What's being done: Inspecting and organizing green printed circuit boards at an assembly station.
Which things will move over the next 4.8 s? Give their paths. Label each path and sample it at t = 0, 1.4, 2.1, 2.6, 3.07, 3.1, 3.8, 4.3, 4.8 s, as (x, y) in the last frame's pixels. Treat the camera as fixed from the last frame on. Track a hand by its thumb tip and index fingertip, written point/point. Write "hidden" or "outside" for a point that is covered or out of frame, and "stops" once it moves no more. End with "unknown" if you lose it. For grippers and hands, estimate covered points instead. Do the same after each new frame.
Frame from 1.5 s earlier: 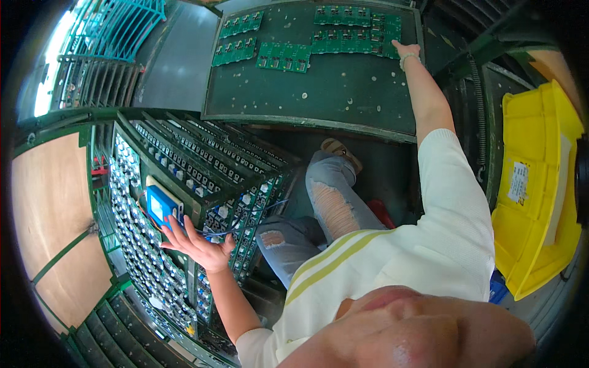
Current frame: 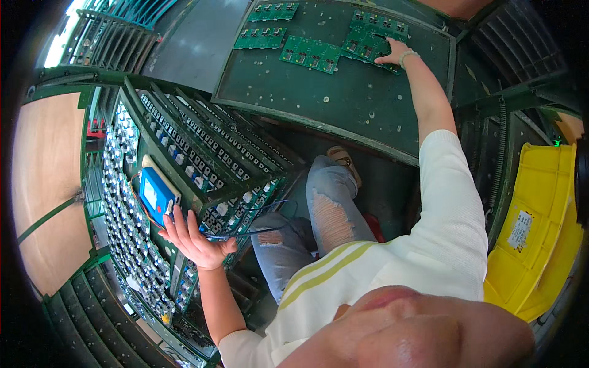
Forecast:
stack of green circuit boards: (370, 49) (376, 75) (372, 77) (307, 53) (296, 50) (296, 49) (296, 34) (302, 41) (301, 44)
left hand: (238, 237)/(189, 211) (236, 229)/(189, 206) (239, 231)/(193, 210) (251, 250)/(202, 224) (240, 257)/(203, 234) (239, 256)/(203, 233) (305, 64)/(292, 60) (301, 63)/(296, 58) (292, 65)/(283, 65)
right hand: (377, 62)/(390, 38) (363, 66)/(394, 50) (360, 77)/(400, 64) (324, 69)/(320, 28) (320, 72)/(306, 36) (320, 73)/(307, 36) (327, 44)/(318, 59) (322, 43)/(322, 68) (383, 58)/(403, 35)

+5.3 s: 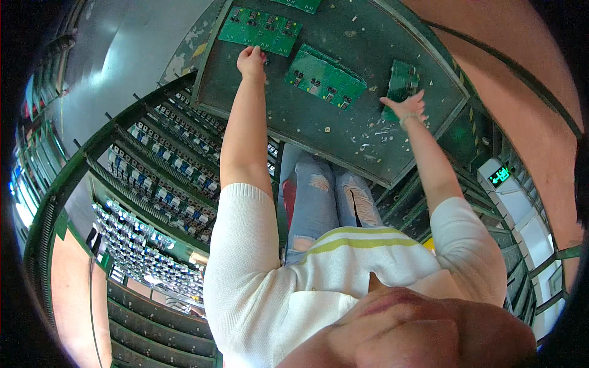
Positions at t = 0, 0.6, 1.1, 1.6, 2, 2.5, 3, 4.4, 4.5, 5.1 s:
green circuit board: (260, 30) (260, 33) (234, 60) (284, 163) (303, 159) (303, 146) (276, 89) (272, 91) (269, 99) (261, 110)
green circuit board: (401, 89) (388, 112) (380, 102) (298, 165) hidden hidden hidden hidden hidden hidden
green circuit board: (299, 4) (299, 4) (299, 4) (299, 4) (299, 4) (299, 4) outside hidden hidden hidden
left hand: (259, 47)/(253, 47) (247, 43)/(239, 44) (230, 58)/(224, 48) (282, 103)/(292, 88) (295, 102)/(313, 98) (301, 110)/(312, 90) (272, 93)/(265, 80) (266, 97)/(258, 86) (262, 101)/(253, 91) (247, 110)/(249, 99)
right hand: (385, 103)/(424, 90) (408, 106)/(391, 92) (401, 110)/(397, 75) (334, 128)/(276, 124) (349, 140)/(293, 121) (353, 128)/(294, 107) (306, 5)/outside (304, 109)/(332, 60) (325, 85)/(353, 48) (323, 98)/(340, 74)

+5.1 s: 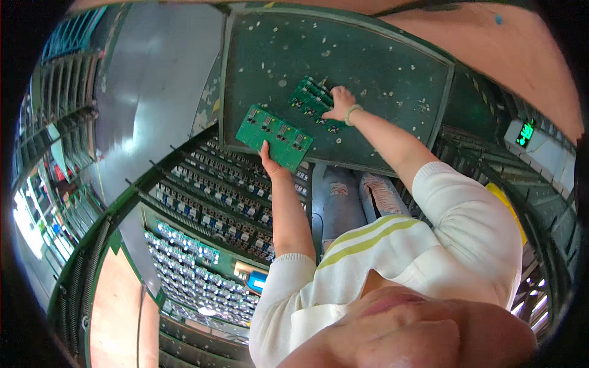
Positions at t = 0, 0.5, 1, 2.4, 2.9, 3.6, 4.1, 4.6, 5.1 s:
stack of green circuit boards: (318, 103) (374, 130) (450, 224) (396, 319) (397, 328) (370, 349) (390, 334) (389, 334) (367, 348)
green circuit board: (274, 138) (279, 136) (387, 163) (418, 226) (432, 283) (427, 304) (420, 317) (423, 316) (420, 308)
left hand: (266, 143)/(266, 135) (272, 140)/(279, 129) (381, 169)/(383, 154) (428, 231)/(421, 226) (440, 284)/(433, 278) (433, 306)/(426, 301) (426, 319)/(422, 314) (430, 318)/(425, 313) (427, 310)/(422, 307)
right hand: (326, 117)/(333, 93) (370, 143)/(388, 128) (434, 230)/(448, 216) (392, 319)/(384, 319) (393, 327)/(387, 327) (367, 348)/(362, 351) (385, 334)/(384, 333) (388, 334)/(380, 330) (364, 347)/(358, 346)

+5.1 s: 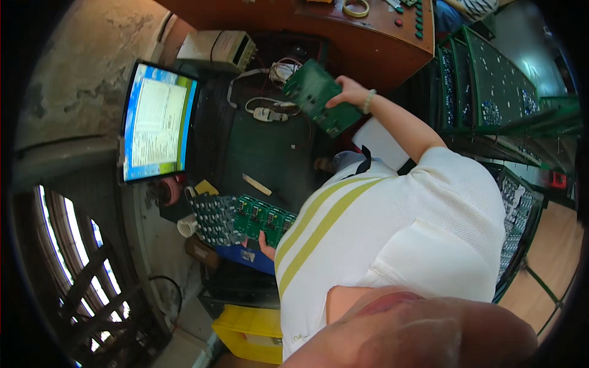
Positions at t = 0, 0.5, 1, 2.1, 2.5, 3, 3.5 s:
stack of green circuit boards: (321, 98) (399, 17) (378, 12) stops
green circuit board: (265, 220) (261, 204) (256, 211) (320, 107) (349, 122) (403, 52) (416, 24)
left hand: (254, 225)/(258, 216) (256, 217)/(261, 209) (253, 212)/(258, 204) (311, 111)/(305, 89) (343, 112)/(342, 101) (266, 84)/(277, 83) (232, 163)/(241, 153)
right hand: (331, 105)/(335, 87) (391, 16)/(405, 24) (375, 10)/(386, 17) (339, 57)/(319, 26) (362, 103)/(344, 99) (428, 64)/(419, 57) (421, 29)/(428, 34)

